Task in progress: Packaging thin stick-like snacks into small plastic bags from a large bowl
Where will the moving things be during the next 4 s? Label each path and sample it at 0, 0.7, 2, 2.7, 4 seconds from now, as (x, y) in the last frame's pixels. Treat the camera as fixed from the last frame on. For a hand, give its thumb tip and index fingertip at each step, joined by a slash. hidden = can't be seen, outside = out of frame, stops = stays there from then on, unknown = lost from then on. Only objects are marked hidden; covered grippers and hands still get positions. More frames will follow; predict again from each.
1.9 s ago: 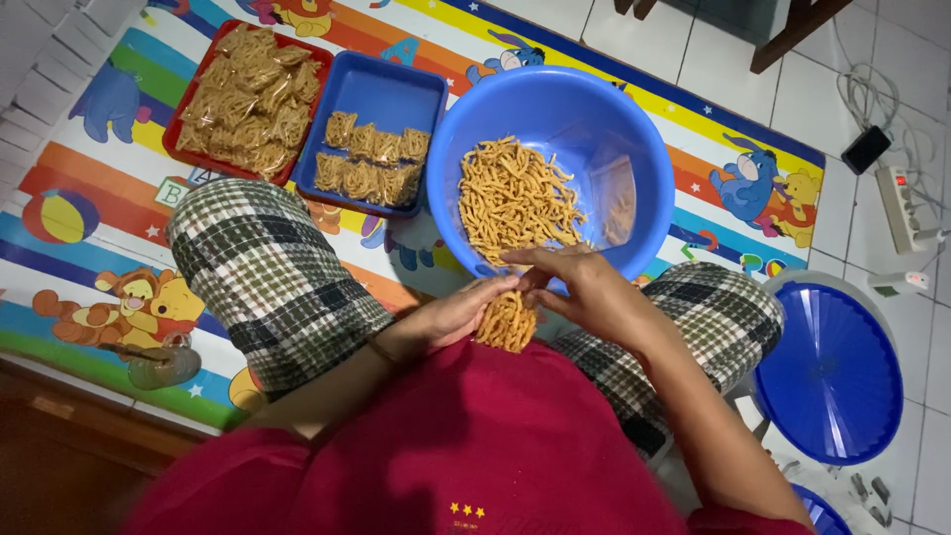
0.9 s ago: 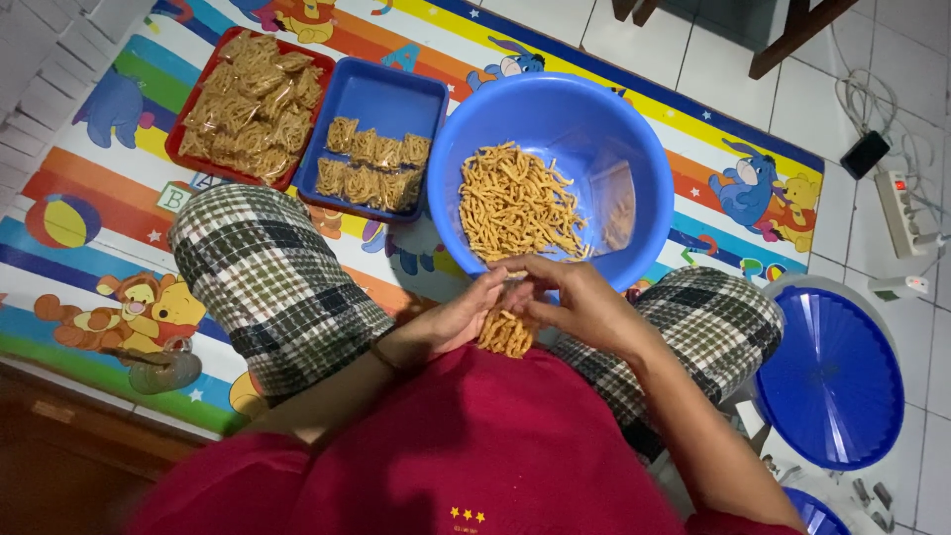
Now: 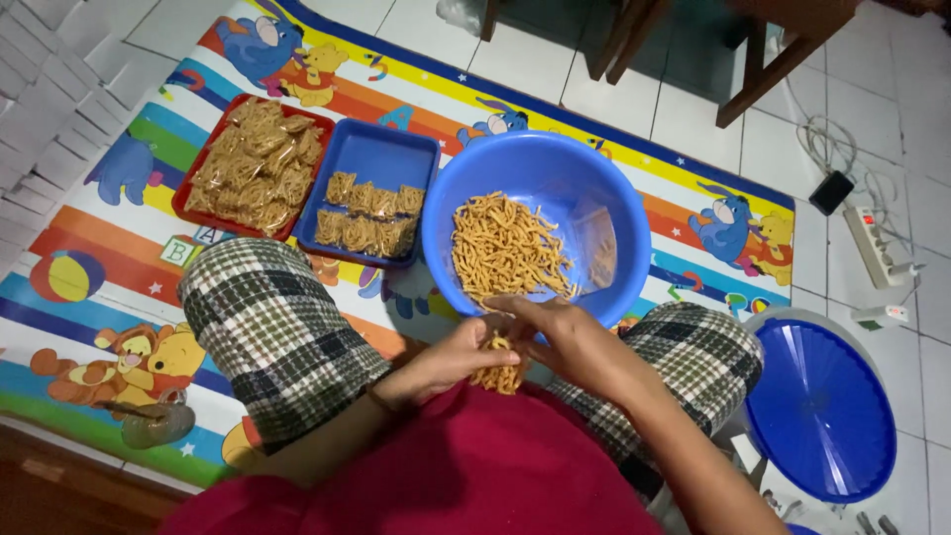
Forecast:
filled clear snack bag: (498, 367) (500, 373) (503, 373) (498, 365) (510, 343)
left hand: (517, 359)/(521, 335) (521, 363)/(527, 335) (525, 354)/(532, 332) (520, 345)/(530, 316) (521, 316)/(523, 286)
right hand: (519, 346)/(490, 305) (521, 368)/(483, 315) (532, 372)/(476, 305) (539, 361)/(484, 297) (532, 292)/(539, 287)

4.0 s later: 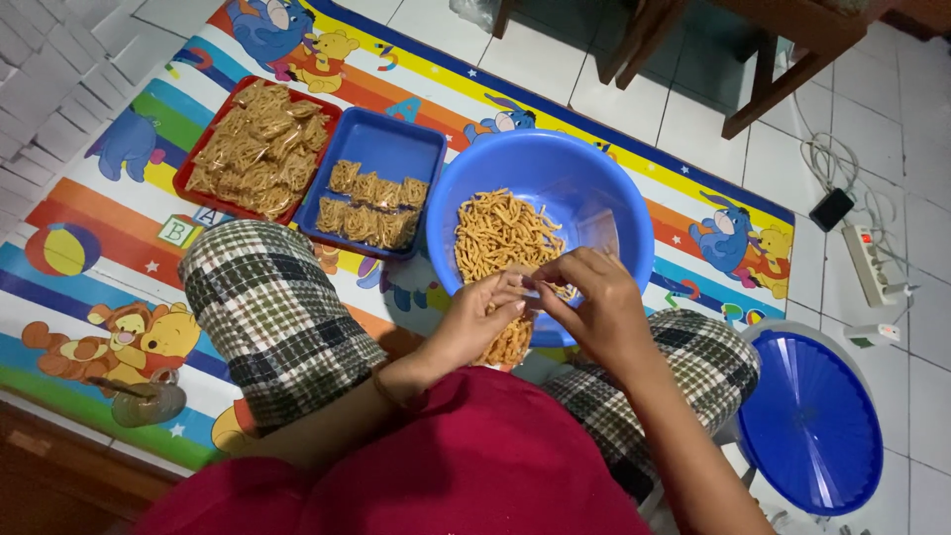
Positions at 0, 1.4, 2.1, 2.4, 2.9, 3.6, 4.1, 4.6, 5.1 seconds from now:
filled clear snack bag: (508, 336) (523, 344) (514, 363) (513, 367) (508, 362) (506, 207) (323, 204) (329, 217) (328, 194)
left hand: (520, 309)/(524, 280) (522, 318)/(520, 311) (515, 333)/(521, 336) (503, 335)/(521, 332) (502, 346)/(507, 338) (504, 238)/(494, 206) (316, 218)/(301, 223) (322, 236)/(306, 232) (342, 154)/(328, 137)
right hand: (534, 285)/(542, 281) (789, 377)/(817, 327) (526, 336)/(524, 326) (533, 346)/(528, 340) (540, 366)/(529, 373) (511, 234)/(538, 184) (596, 198)/(605, 172) (589, 235)/(582, 216) (580, 232)/(572, 227)

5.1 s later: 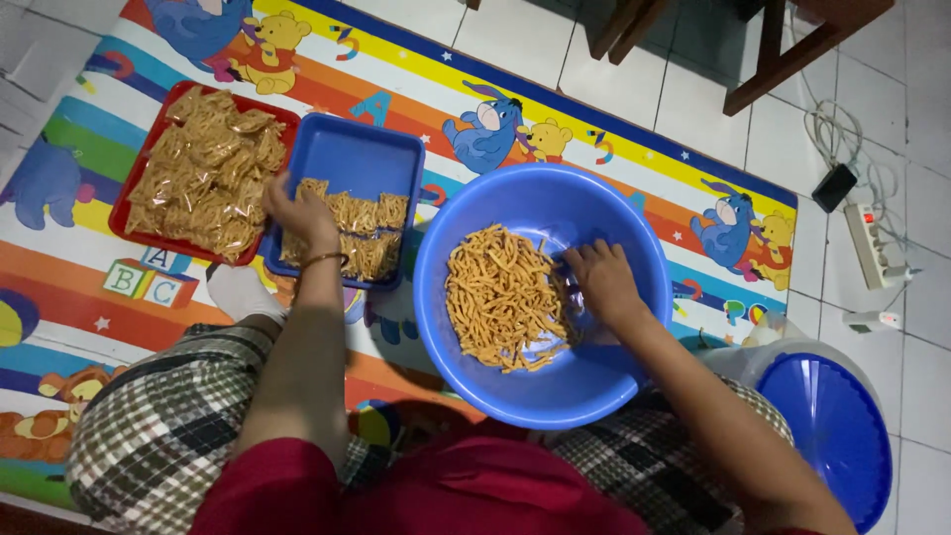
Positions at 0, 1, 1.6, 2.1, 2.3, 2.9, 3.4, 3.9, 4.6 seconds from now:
small clear plastic bag: (591, 297) (571, 235) (542, 286) (528, 303) (518, 302) (512, 298) (518, 307) (525, 303) (480, 268)
left hand: (304, 187)/(284, 170) (504, 250)/(520, 244) (553, 304)/(546, 217) (518, 285)/(528, 259) (502, 272)/(513, 251) (502, 287)/(518, 285) (510, 285)/(516, 271) (510, 278)/(511, 270) (469, 246)/(481, 244)
right hand: (579, 265)/(570, 259) (631, 227)/(629, 224) (564, 277)/(567, 245) (538, 270)/(547, 241) (530, 272)/(539, 245) (523, 269)/(539, 255) (524, 269)/(541, 255) (551, 254)/(539, 236) (499, 331)/(490, 293)

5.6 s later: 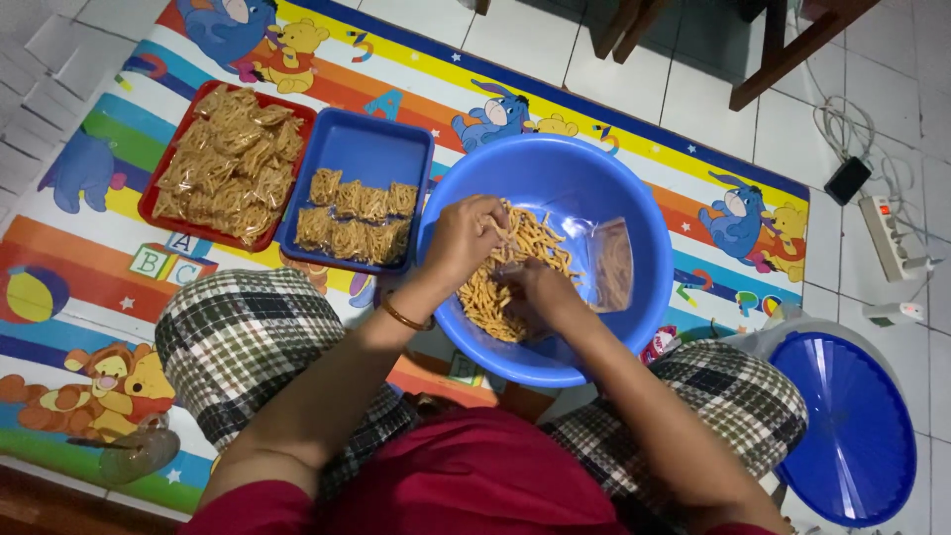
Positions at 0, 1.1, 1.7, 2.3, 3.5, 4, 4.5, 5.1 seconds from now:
small clear plastic bag: (502, 241) (520, 257) (524, 264) (523, 262) (521, 261) (521, 261) (520, 259) (517, 248)
handful of snack sticks: (514, 285) (539, 240) (534, 241) (537, 237) (532, 240) (532, 246) (518, 245) (522, 240)
left hand: (491, 235)/(503, 230) (518, 268)/(520, 255) (534, 263)/(526, 255) (521, 253)/(524, 234) (519, 250)/(523, 224) (523, 251)/(530, 225) (524, 254)/(534, 227) (523, 249)/(535, 216)
right hand: (507, 309)/(504, 282) (527, 264)/(533, 237) (536, 261)/(540, 238) (551, 252)/(549, 236) (543, 252)/(536, 230) (545, 258)/(538, 236) (532, 255)/(527, 252) (527, 272)/(523, 231)

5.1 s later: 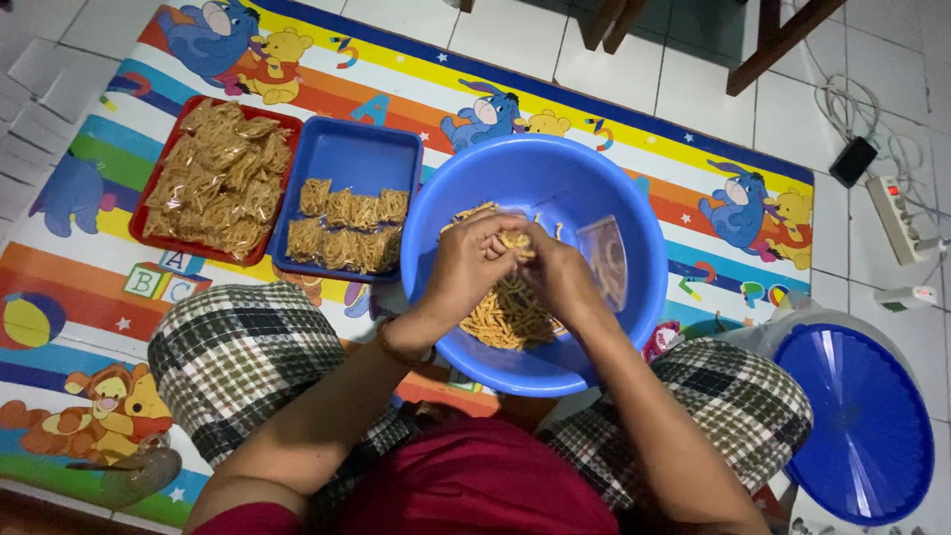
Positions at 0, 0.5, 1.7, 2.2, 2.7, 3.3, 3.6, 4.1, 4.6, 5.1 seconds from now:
small clear plastic bag: (508, 253) (513, 261) (504, 251) (497, 243) (477, 218) (486, 234) (485, 236) (485, 245) (507, 254) (511, 252)
handful of snack sticks: (514, 244) hidden hidden (497, 238) (477, 218) (486, 231) (485, 234) (482, 244) (504, 254) (508, 254)
handful of snack sticks: hidden hidden hidden hidden hidden hidden (532, 283) (625, 212) (582, 202) (567, 219)
left hand: (513, 254)/(523, 219) (520, 271)/(528, 235) (503, 266)/(520, 234) (474, 204)/(506, 209) (465, 199)/(486, 185) (490, 239)/(497, 203) (489, 243)/(496, 205) (496, 255)/(501, 217) (509, 266)/(521, 232) (508, 262)/(520, 229)
right hand: (521, 276)/(515, 234) (535, 266)/(518, 260) (526, 281)/(515, 254) (528, 251)/(541, 244) (538, 314)/(540, 274) (526, 315)/(525, 289) (527, 298)/(531, 286) (610, 231)/(626, 208) (566, 215)/(576, 206) (561, 240)/(562, 211)

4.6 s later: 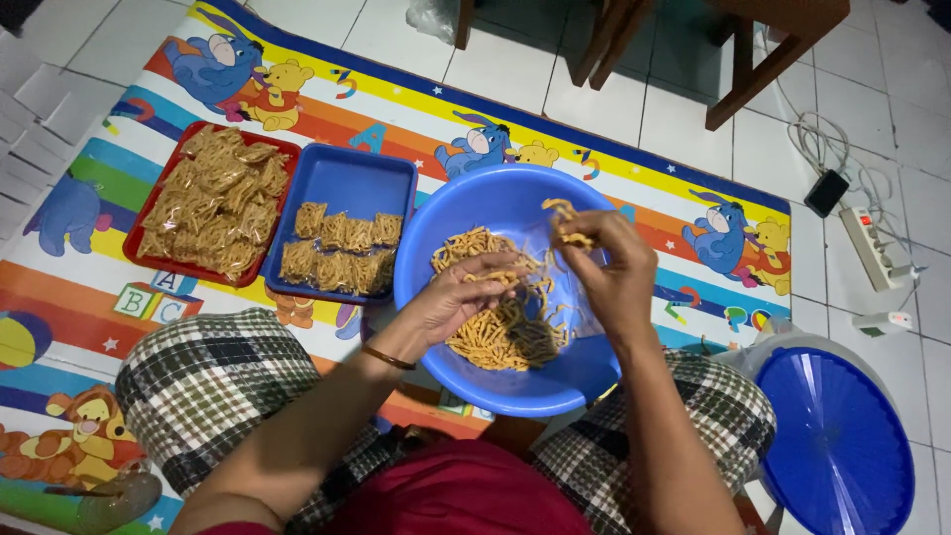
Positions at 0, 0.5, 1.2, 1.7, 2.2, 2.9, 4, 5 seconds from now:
small clear plastic bag: (498, 276) (502, 274) (513, 272) (514, 279) (512, 275) (509, 271) (471, 234) (474, 258)
handful of snack sticks: (495, 276) (499, 276) (505, 272) (503, 282) (503, 279) (498, 279) (461, 240) (464, 260)
handful of snack sticks: (568, 227) (554, 243) (562, 249) (555, 257) (538, 257) (529, 260) (487, 220) (488, 250)
left hand: (499, 287)/(511, 255) (499, 283)/(511, 252) (501, 281)/(510, 251) (512, 297)/(521, 261) (509, 294)/(519, 259) (511, 293)/(516, 255) (478, 253)/(479, 210) (484, 274)/(489, 229)
right hand: (553, 240)/(562, 231) (549, 263)/(550, 235) (562, 263)/(562, 235) (570, 266)/(563, 242) (547, 256)/(558, 238) (555, 258)/(547, 226) (534, 279)/(538, 267) (526, 295)/(521, 287)

